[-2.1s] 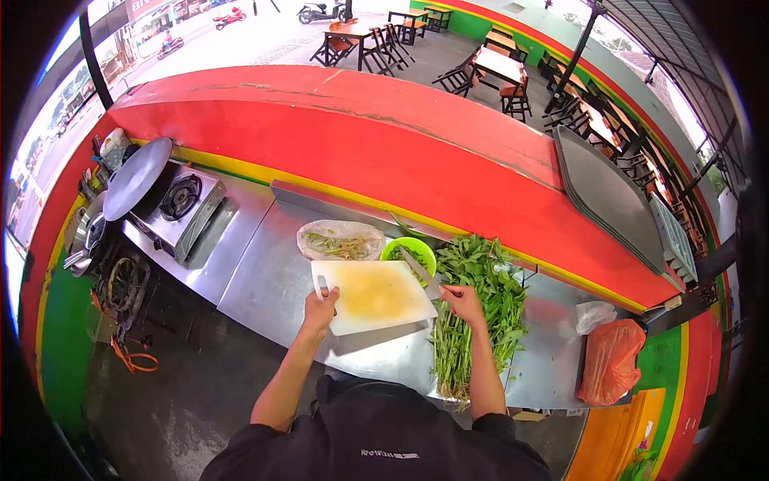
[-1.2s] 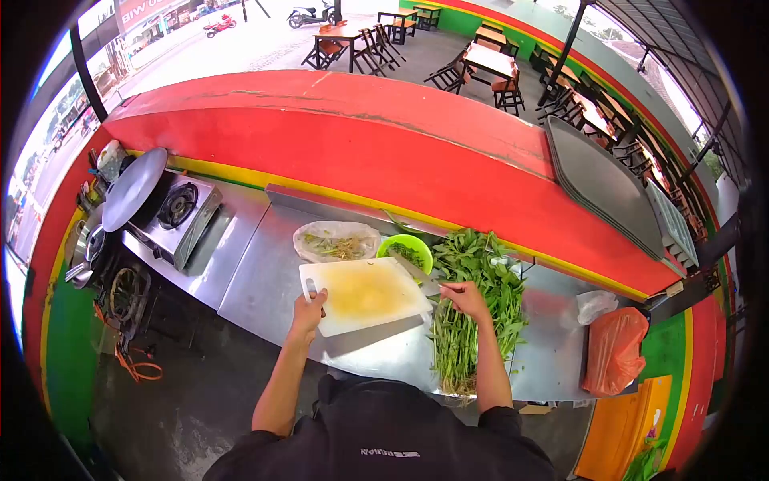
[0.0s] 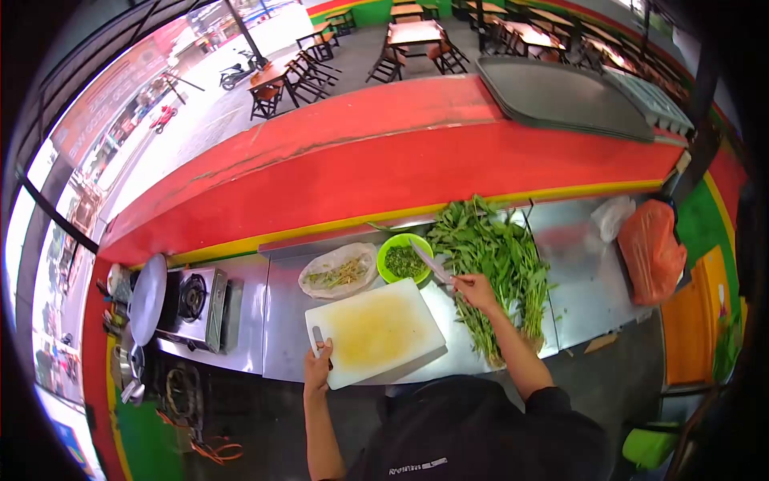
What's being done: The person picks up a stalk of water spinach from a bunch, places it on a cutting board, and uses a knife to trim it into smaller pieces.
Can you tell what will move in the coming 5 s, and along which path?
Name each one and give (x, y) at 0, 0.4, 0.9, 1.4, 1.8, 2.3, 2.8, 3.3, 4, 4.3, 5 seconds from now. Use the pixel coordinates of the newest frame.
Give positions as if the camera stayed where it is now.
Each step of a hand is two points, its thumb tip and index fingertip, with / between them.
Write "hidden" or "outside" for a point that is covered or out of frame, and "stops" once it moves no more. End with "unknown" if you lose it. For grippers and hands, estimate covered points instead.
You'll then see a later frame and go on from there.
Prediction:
white plastic cutting board: (374, 333) (376, 349) (368, 330) (362, 333) stops
kitchen knife: (436, 268) (428, 300) (385, 330) (379, 334) (410, 358) (501, 387) (535, 408) (510, 396) (459, 371) (393, 351) (356, 369)
single water spinach stalk: hidden hidden hidden hidden hidden hidden (531, 369) (462, 389) (191, 324) (163, 327) (221, 338)
left hand: (332, 340)/(333, 346) (338, 348)/(340, 352) (325, 333)/(325, 335) (319, 336)/(315, 328) (380, 326)/(382, 318) (502, 340)/(510, 335) (503, 332)/(503, 331) (517, 277)/(515, 280) (371, 266)/(378, 261) (336, 313)/(343, 309) (336, 339)/(355, 339)
right hand: (454, 277)/(451, 279) (436, 325)/(434, 329) (390, 351)/(395, 337) (372, 359)/(375, 363) (389, 376)/(385, 386) (470, 402)/(461, 413) (508, 416)/(496, 429) (480, 403)/(470, 417) (431, 388)/(423, 398) (388, 376)/(383, 371) (360, 392)/(368, 382)

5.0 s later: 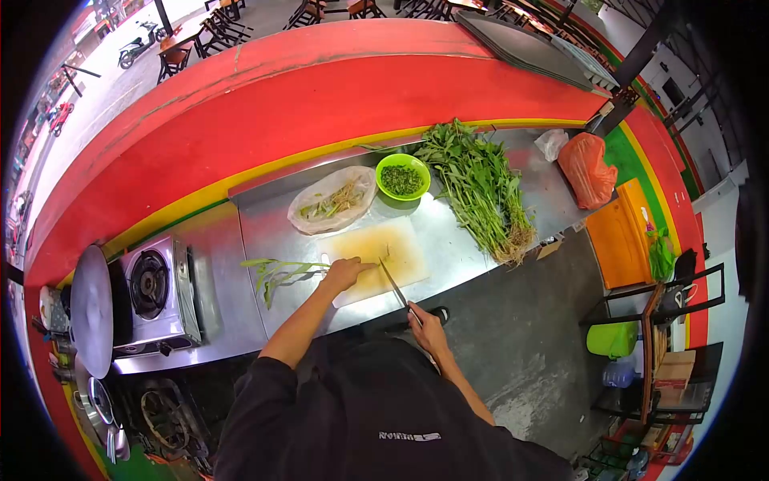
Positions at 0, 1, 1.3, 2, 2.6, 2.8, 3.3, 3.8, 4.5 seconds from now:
kitchen knife: (396, 290) (393, 272) (404, 272) (414, 273) (426, 263) (422, 256) (421, 241) (426, 261) (415, 288)
single water spinach stalk: (315, 266) (326, 270) (299, 256) (299, 256) (324, 245) (336, 245) (366, 246) (390, 248) (386, 246)
water spinach root end: hidden (386, 255) (379, 251) (336, 202) hidden hidden hidden hidden hidden
left hand: (356, 269)/(376, 264) (367, 272)/(376, 261) (379, 257)/(374, 248) (346, 210)/(342, 205) (396, 274)/(389, 266) (393, 287)/(397, 281) (403, 278)/(403, 295) (401, 279)/(397, 286) (394, 286)/(390, 286)
right hand: (411, 312)/(412, 299) (404, 291)/(404, 279) (413, 297)/(412, 286) (421, 298)/(421, 288) (425, 286)/(418, 290) (424, 278)/(418, 281) (432, 261)/(433, 270) (440, 278)/(444, 285) (439, 293)/(439, 299)

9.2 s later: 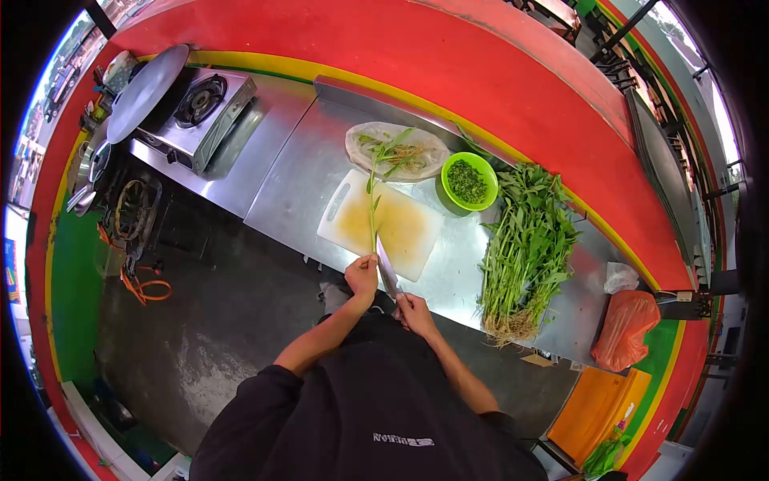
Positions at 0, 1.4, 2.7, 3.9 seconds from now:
kitchen knife: (387, 271) (396, 256) (387, 266) (391, 264)
single water spinach stalk: (373, 201) (376, 201) (376, 208) (381, 218)
left hand: (374, 252)/(372, 254) (364, 263)/(363, 261) (362, 272)/(361, 270) (354, 280)/(351, 278)
right hand: (399, 291)/(397, 306) (409, 281)/(403, 289) (397, 286)/(394, 295) (403, 288)/(396, 299)

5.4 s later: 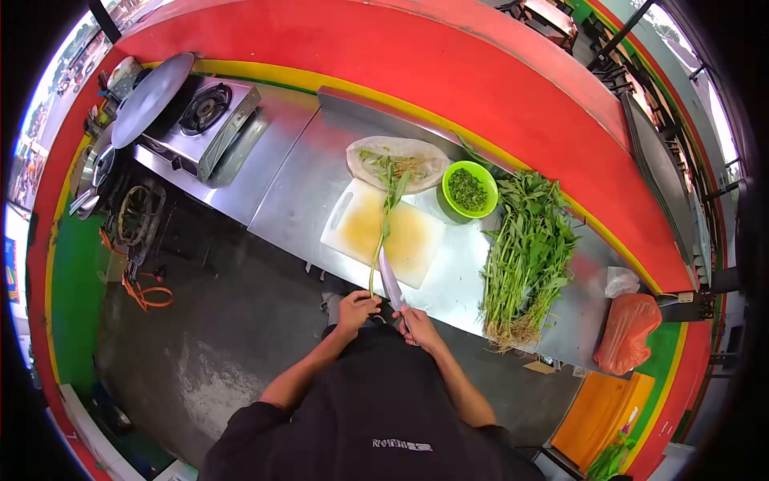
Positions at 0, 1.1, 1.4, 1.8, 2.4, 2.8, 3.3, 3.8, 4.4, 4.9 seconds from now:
single water spinach stalk: (386, 228) (376, 238) (377, 238) (376, 244) (375, 245) (373, 248) (380, 251) (373, 253) stops
left hand: (376, 295)/(371, 291) (366, 310)/(372, 307) (360, 312)/(366, 310) (355, 314)/(362, 314) (353, 317)/(362, 315) (350, 317)/(358, 309) (346, 317)/(346, 309) (343, 321)/(345, 313) (343, 320)/(347, 316) (344, 324)/(351, 320)

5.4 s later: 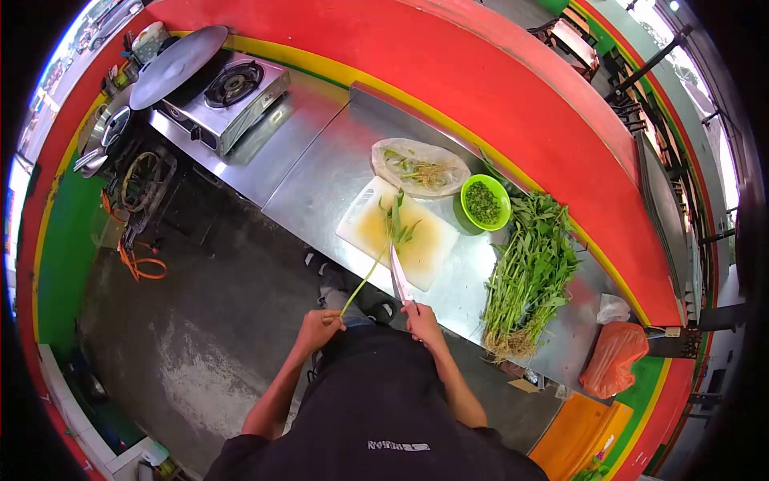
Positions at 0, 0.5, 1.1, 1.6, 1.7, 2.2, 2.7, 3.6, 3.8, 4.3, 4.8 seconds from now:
kitchen knife: (399, 277) (397, 272) (396, 273) (397, 275) (397, 276) (403, 277) (399, 271) (398, 274) (402, 272) (421, 256) (391, 248)
single water spinach stalk: (383, 253) (381, 255) (382, 253) (383, 265) (382, 266) (360, 297) (357, 297) (357, 307) (340, 274) (364, 214) (368, 199)
left hand: (339, 318)/(344, 311) (342, 318)/(339, 311) (345, 321)/(344, 313) (343, 327)/(342, 318) (341, 327)/(340, 318) (334, 331)/(334, 322) (330, 333)/(329, 323) (319, 343)/(320, 335) (320, 333)/(323, 331) (370, 241)/(366, 239) (374, 227)/(370, 224)
right hand: (407, 299)/(404, 310) (405, 296)/(401, 307) (403, 296)/(399, 307) (402, 295)/(406, 303) (403, 295)/(406, 305) (413, 299)/(419, 307) (409, 295)/(418, 303) (409, 296)/(418, 304) (412, 298)/(415, 309) (413, 282)/(417, 277) (379, 272)/(384, 270)

